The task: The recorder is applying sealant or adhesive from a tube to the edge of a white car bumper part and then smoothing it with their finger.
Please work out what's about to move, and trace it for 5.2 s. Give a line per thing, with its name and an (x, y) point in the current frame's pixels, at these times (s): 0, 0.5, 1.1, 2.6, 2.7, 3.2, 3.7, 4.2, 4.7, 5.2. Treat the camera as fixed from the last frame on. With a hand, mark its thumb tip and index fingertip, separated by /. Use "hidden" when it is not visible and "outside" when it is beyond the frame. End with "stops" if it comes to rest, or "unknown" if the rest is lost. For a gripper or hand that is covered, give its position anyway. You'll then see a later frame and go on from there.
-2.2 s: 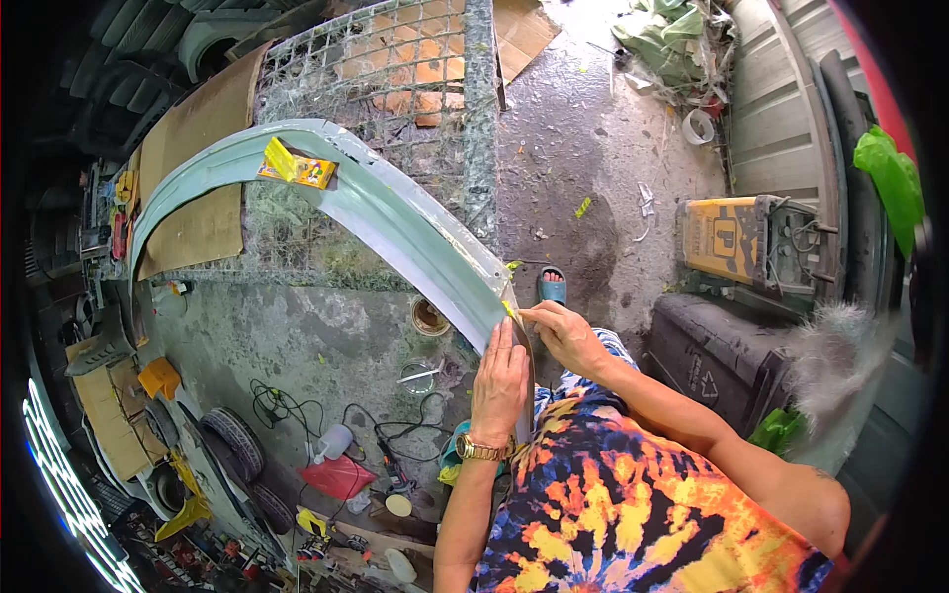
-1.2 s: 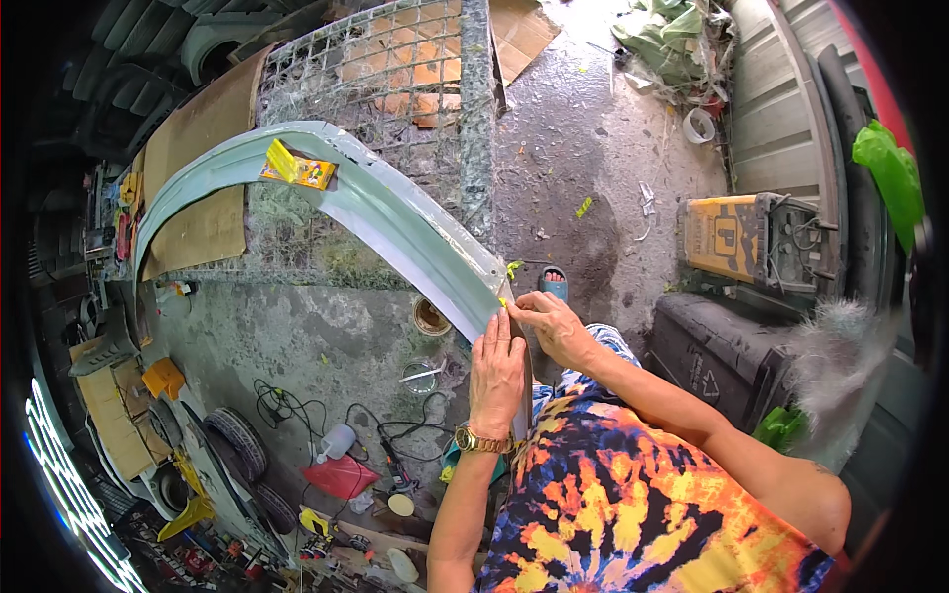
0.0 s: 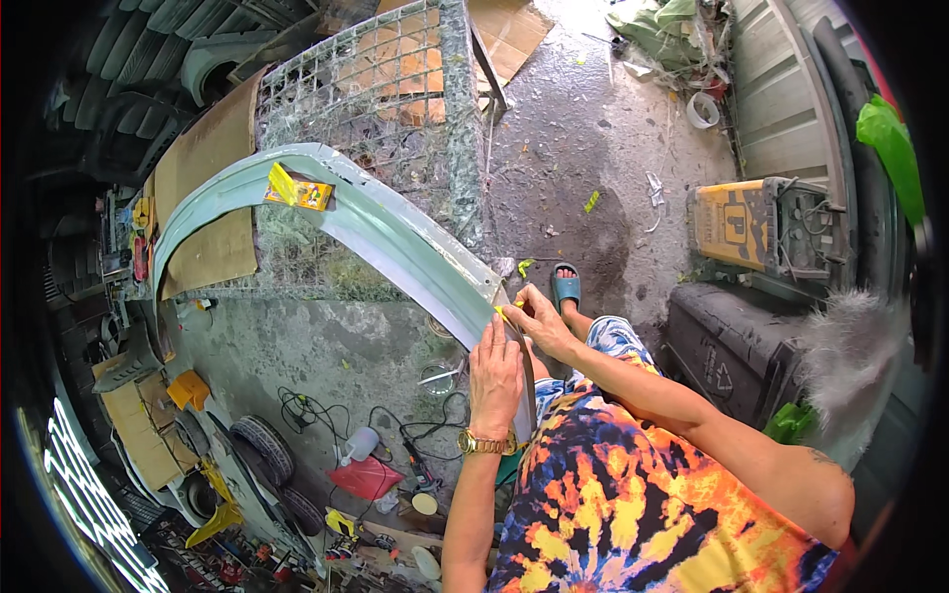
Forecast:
small yellow adhesive tube: (504, 314) (502, 312) (506, 300) (479, 359) hidden hidden hidden hidden (573, 323) (563, 314)
left hand: (519, 352)/(512, 346) (516, 349)/(508, 344) (512, 345)/(506, 338) (479, 373)/(467, 371) (467, 372)/(455, 370) (485, 375)/(472, 369) (462, 381)/(475, 383) (528, 341)/(548, 346) (537, 351)/(529, 345) (494, 346)/(486, 313)
right hand: (506, 308)/(517, 306) (502, 306)/(511, 295) (498, 305)/(509, 296) (485, 340)/(483, 349) (485, 339)/(479, 352) (502, 324)/(485, 368) (560, 285)/(579, 281) (536, 332)/(505, 316) (574, 306)/(555, 312) (569, 305)/(557, 310)

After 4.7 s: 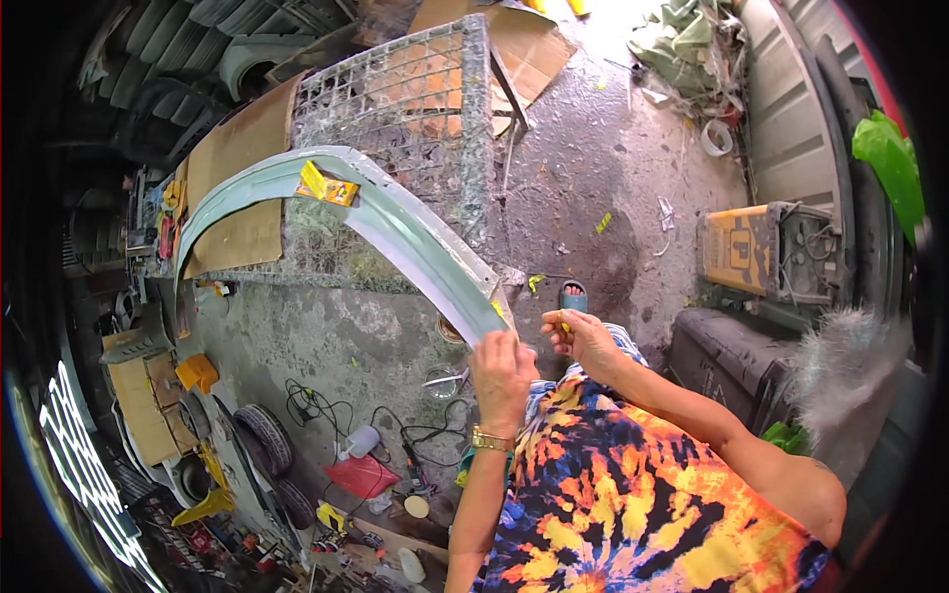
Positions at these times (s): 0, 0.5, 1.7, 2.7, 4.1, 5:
small yellow adhesive tube: (564, 326) (555, 318) (543, 325) (522, 337) hidden (501, 342)
left hand: (526, 348)/(520, 343) (489, 343)/(485, 312) (525, 384)/(519, 366) (516, 379)/(508, 359) unknown
right hand: (565, 311)/(547, 315) (562, 310)/(550, 314) (549, 311)/(540, 317) (530, 331)/(525, 338) (536, 343)/(526, 348) (502, 338)/(488, 340)

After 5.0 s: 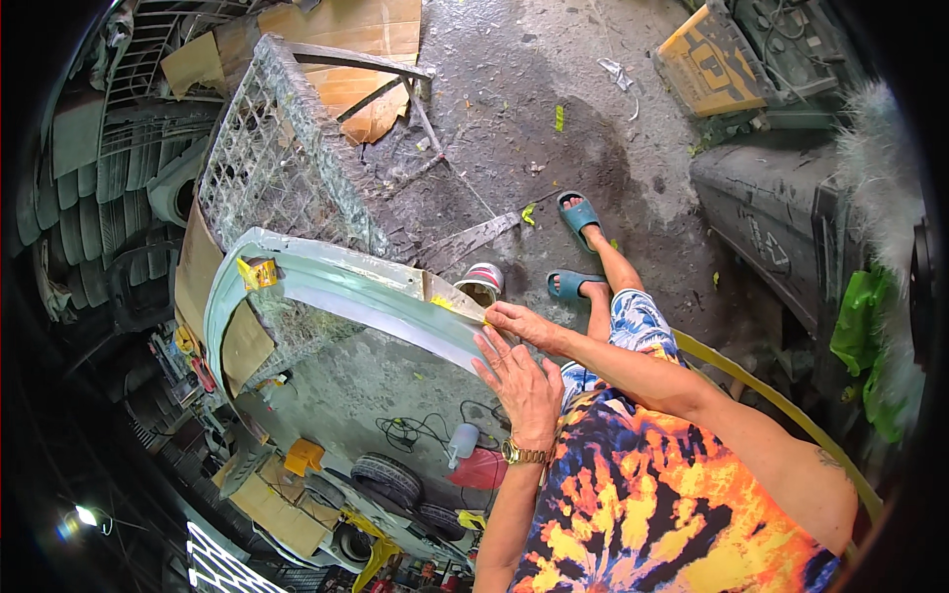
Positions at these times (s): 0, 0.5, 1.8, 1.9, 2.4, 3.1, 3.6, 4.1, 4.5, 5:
right hand: (485, 315)/(479, 320) (490, 311)/(480, 320) (484, 312)/(482, 317) (482, 310)/(483, 316) (485, 309)/(488, 309) (479, 312)/(488, 311) (520, 314)/(504, 297) (507, 331)/(479, 301) (517, 308)/(496, 280) (578, 281)/(566, 271)

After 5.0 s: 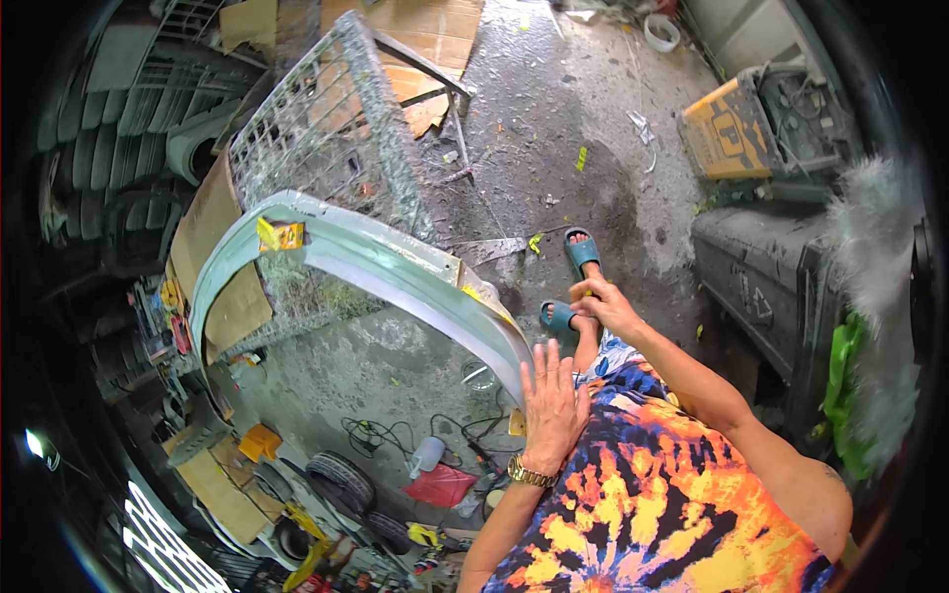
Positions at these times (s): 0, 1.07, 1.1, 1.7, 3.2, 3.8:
left hand: (579, 384)/(559, 356) (484, 455)/(477, 437) (480, 455)/(473, 438) (542, 456)/(538, 438) (548, 420)/(532, 387) (555, 414)/(539, 380)
right hand: (581, 300)/(571, 290) (572, 388)/(572, 380) (573, 389)/(572, 382) (580, 375)/(575, 368) (541, 382)/(537, 370) (549, 375)/(544, 364)

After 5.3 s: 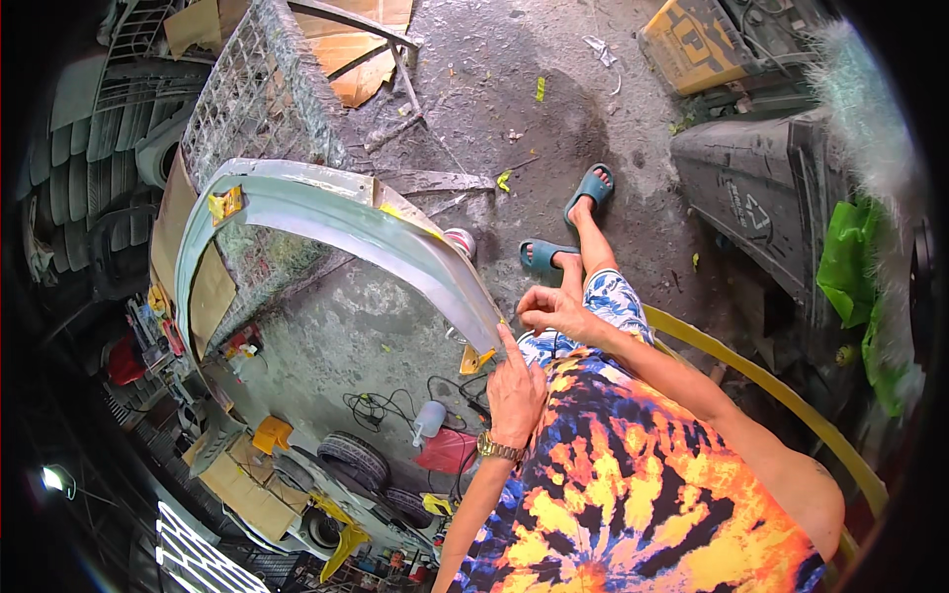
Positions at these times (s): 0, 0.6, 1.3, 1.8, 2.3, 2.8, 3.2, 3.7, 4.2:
left hand: (535, 366)/(497, 328) (524, 361)/(494, 322) (520, 362)/(492, 322) (520, 361)/(496, 320) (525, 361)/(490, 321) (538, 368)/(525, 347) (543, 375)/(531, 352) (546, 397)/(545, 378) (523, 406)/(518, 386)
right hand: (524, 316)/(518, 313) (527, 348)/(503, 319) (525, 342)/(504, 313) (528, 343)/(504, 315) (520, 324)/(509, 312) (530, 311)/(523, 305) (526, 303)/(518, 301) (515, 317)/(489, 299) (513, 320)/(503, 313)

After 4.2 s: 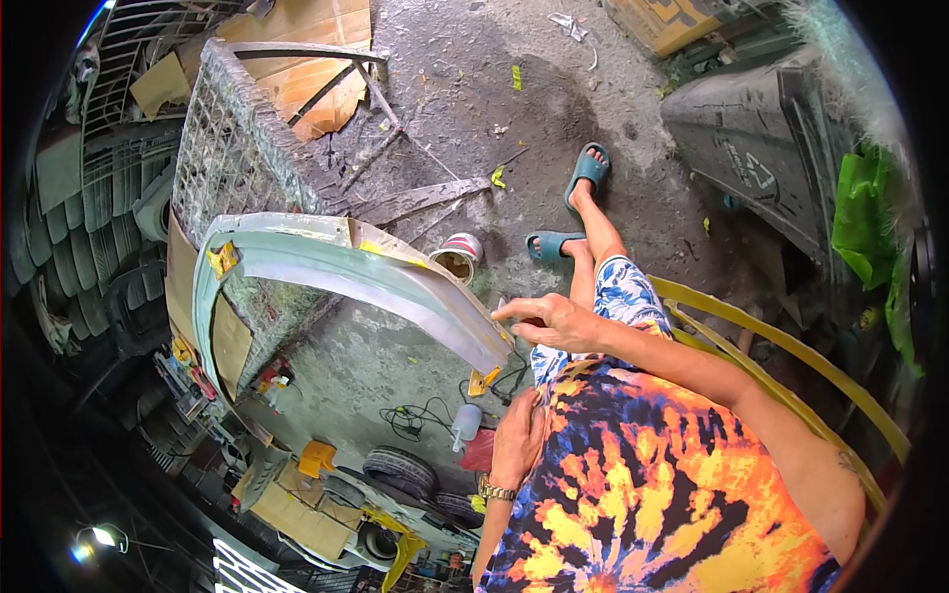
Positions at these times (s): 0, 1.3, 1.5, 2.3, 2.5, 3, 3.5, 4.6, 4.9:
small yellow adhesive tube: hidden hidden hidden (494, 388) (469, 372) hidden hidden (517, 341) (516, 341)
left hand: (542, 411)/(536, 392) (534, 413)/(533, 397) (529, 415)/(526, 399) (497, 405)/(470, 385) (471, 403)/(428, 382) (499, 395)/(475, 379) (416, 399)/(434, 393) (494, 370)/(486, 355) (501, 364)/(494, 354)
right hand: (517, 331)/(507, 324) (540, 357)/(510, 319) (538, 361)/(510, 319) (496, 386)/(501, 377) (467, 380)/(479, 377) (456, 361)/(499, 367) (436, 394)/(428, 386) (526, 339)/(528, 330) (529, 338)/(529, 326)

